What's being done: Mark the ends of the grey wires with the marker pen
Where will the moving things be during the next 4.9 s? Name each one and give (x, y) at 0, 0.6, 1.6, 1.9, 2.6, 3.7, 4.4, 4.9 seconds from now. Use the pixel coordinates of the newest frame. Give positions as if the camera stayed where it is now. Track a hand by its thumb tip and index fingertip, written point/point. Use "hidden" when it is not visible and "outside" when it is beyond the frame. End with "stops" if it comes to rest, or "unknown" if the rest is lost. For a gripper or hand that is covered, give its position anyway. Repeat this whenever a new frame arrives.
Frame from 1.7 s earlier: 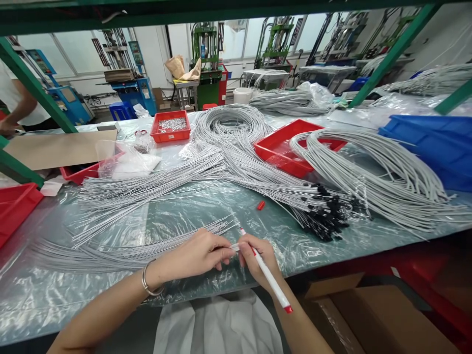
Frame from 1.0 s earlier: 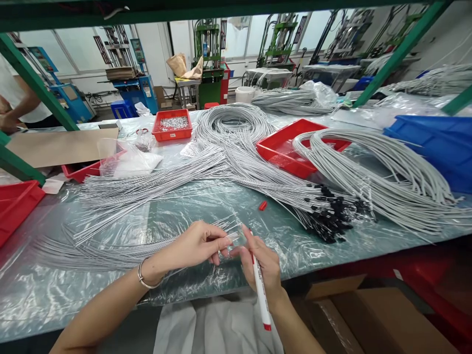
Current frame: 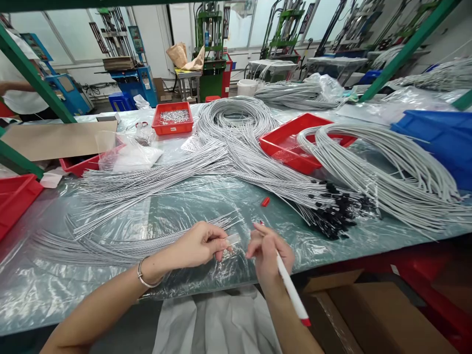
white marker pen with red end: (285, 276) (265, 276) (265, 276) (271, 277) (272, 274) stops
bunch of thin grey wires: (136, 258) (133, 258) (141, 254) (140, 255) (142, 255) (152, 246) stops
left hand: (234, 243)/(227, 258) (234, 247)/(225, 265) (236, 251)/(224, 267) (234, 244)/(225, 261) (240, 241)/(228, 256) (237, 251)/(226, 259) stops
right hand: (260, 235)/(246, 229) (236, 249)/(233, 243) (235, 244)/(243, 263) (244, 242)/(233, 233) (256, 243)/(254, 219) (248, 247)/(244, 252) (249, 248)/(249, 260) (249, 249)/(249, 262)

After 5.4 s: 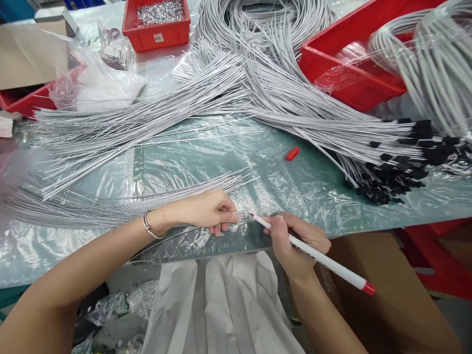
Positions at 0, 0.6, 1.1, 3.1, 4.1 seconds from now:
white marker pen with red end: (311, 253) (318, 252) hidden (290, 205) (314, 228)
bunch of thin grey wires: (125, 221) (124, 223) (169, 240) (123, 117) hidden
left hand: (245, 221)/(227, 229) (245, 220)/(229, 229) (310, 290)/(325, 298) (169, 113)/(157, 94) (187, 180)/(188, 199)
right hand: (273, 219)/(264, 229) (284, 217)/(276, 217) (241, 247)/(244, 254) (269, 188)/(252, 189) (295, 188)/(290, 172)

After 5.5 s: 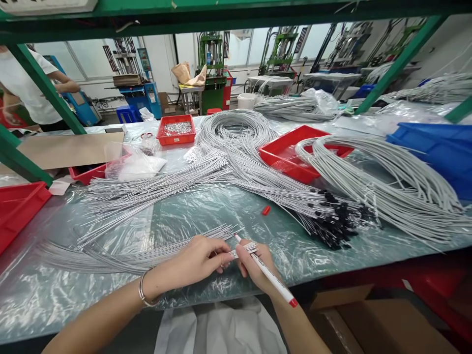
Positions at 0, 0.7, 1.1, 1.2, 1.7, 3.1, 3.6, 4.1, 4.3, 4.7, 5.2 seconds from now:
white marker pen with red end: (266, 270) (261, 274) (269, 279) (269, 282) (272, 280) (283, 289) (292, 287) (284, 287) (277, 288) (278, 288) (283, 288)
bunch of thin grey wires: (144, 268) (145, 270) (142, 266) (142, 266) (142, 267) (148, 267) (151, 263) stops
left hand: (235, 255)/(232, 266) (234, 262)/(227, 276) (233, 250)/(226, 265) (234, 249)/(228, 264) (236, 249)/(231, 266) (242, 266)/(228, 277) stops
right hand: (235, 246)/(245, 272) (231, 250)/(241, 272) (249, 249)/(243, 229) (246, 250)/(242, 229) (246, 251)/(241, 236) (259, 260)/(254, 265) (264, 260)/(258, 266) (258, 260)/(251, 259) (259, 259)/(246, 251) (265, 262)/(253, 249) (254, 263)/(252, 271)

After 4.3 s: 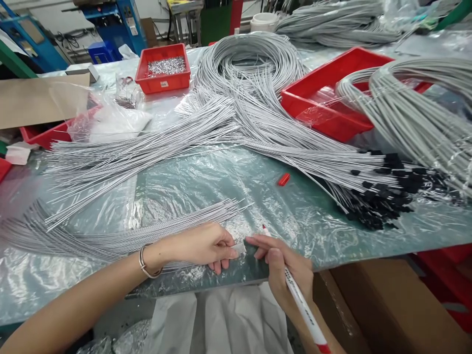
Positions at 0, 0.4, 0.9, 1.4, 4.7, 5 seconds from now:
white marker pen with red end: (296, 292) (301, 297) (306, 295) (302, 294) (279, 257) (292, 283)
bunch of thin grey wires: (122, 258) (122, 258) (121, 258) (122, 259) (129, 148) hidden
left hand: (242, 256)/(225, 266) (242, 256)/(226, 267) (243, 257)/(227, 267) (244, 257)/(226, 266) (166, 140)/(167, 143) (171, 228)/(162, 226)
right hand: (271, 249)/(253, 238) (281, 258)/(263, 236) (263, 254)/(260, 265) (260, 254)/(256, 263) (255, 240)/(245, 247) (259, 242)/(250, 249)

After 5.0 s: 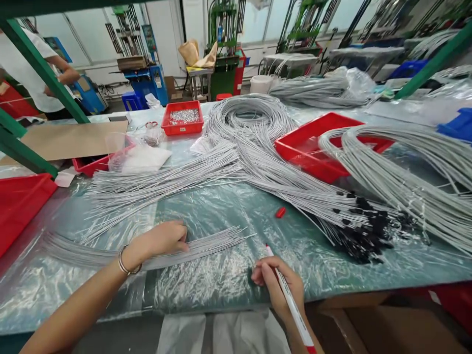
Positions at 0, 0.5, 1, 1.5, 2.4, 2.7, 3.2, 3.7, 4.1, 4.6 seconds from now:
white marker pen with red end: (289, 300) (291, 301) (338, 290) (328, 307) (290, 318) (302, 323) (284, 330) (299, 326) (281, 332) (308, 314)
bunch of thin grey wires: (147, 256) (146, 261) (155, 272) (141, 283) (137, 294) (141, 295) (144, 290) (146, 289) (149, 285) (150, 272)
left hand: (189, 248)/(181, 245) (190, 247)/(180, 252) (200, 267)/(198, 279) (224, 274)/(225, 288) (254, 296)/(248, 299) (249, 285)/(238, 302) (257, 277)/(249, 291) (265, 293)/(252, 309) (263, 277)/(250, 292) (261, 282)/(244, 293)
right hand: (261, 263)/(254, 270) (264, 266)/(258, 270) (299, 244)/(292, 230) (291, 271)/(275, 261) (246, 276)/(258, 301) (267, 272)/(256, 257) (260, 280)/(264, 257) (259, 277)/(266, 305) (262, 283)/(264, 263) (270, 278)/(269, 288)

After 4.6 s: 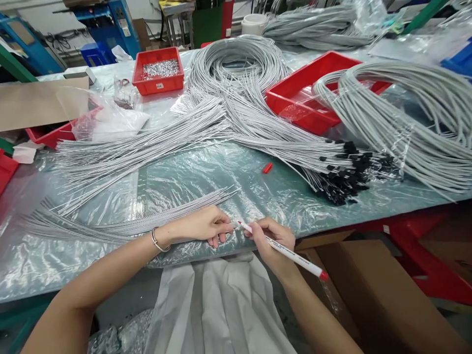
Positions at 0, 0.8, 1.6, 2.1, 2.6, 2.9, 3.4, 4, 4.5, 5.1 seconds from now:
white marker pen with red end: (282, 250) (278, 251) (276, 254) (276, 245) (274, 227) (277, 225) (286, 238) (308, 224) (309, 236) (272, 250)
bunch of thin grey wires: (129, 235) (134, 234) (157, 237) (195, 228) (113, 168) (127, 135) hidden hidden hidden hidden
bunch of thin grey wires: hidden hidden hidden hidden hidden hidden (130, 224) (130, 229) (116, 244) (124, 247)
left hand: (242, 230)/(226, 241) (242, 228)/(226, 241) (257, 232)/(246, 242) (235, 244)/(230, 204) (149, 163)/(157, 166) (152, 121)/(157, 121) (187, 213)/(177, 212) (192, 212)/(189, 225) (214, 214)/(210, 230) (230, 229)/(225, 234)
right hand: (251, 226)/(249, 234) (251, 225)/(255, 243) (249, 227)/(249, 221) (261, 217)/(248, 229) (255, 209)/(247, 203) (260, 203)/(250, 206) (267, 210)/(257, 210) (284, 187)/(275, 181) (274, 200)/(258, 195) (236, 217)/(248, 244)

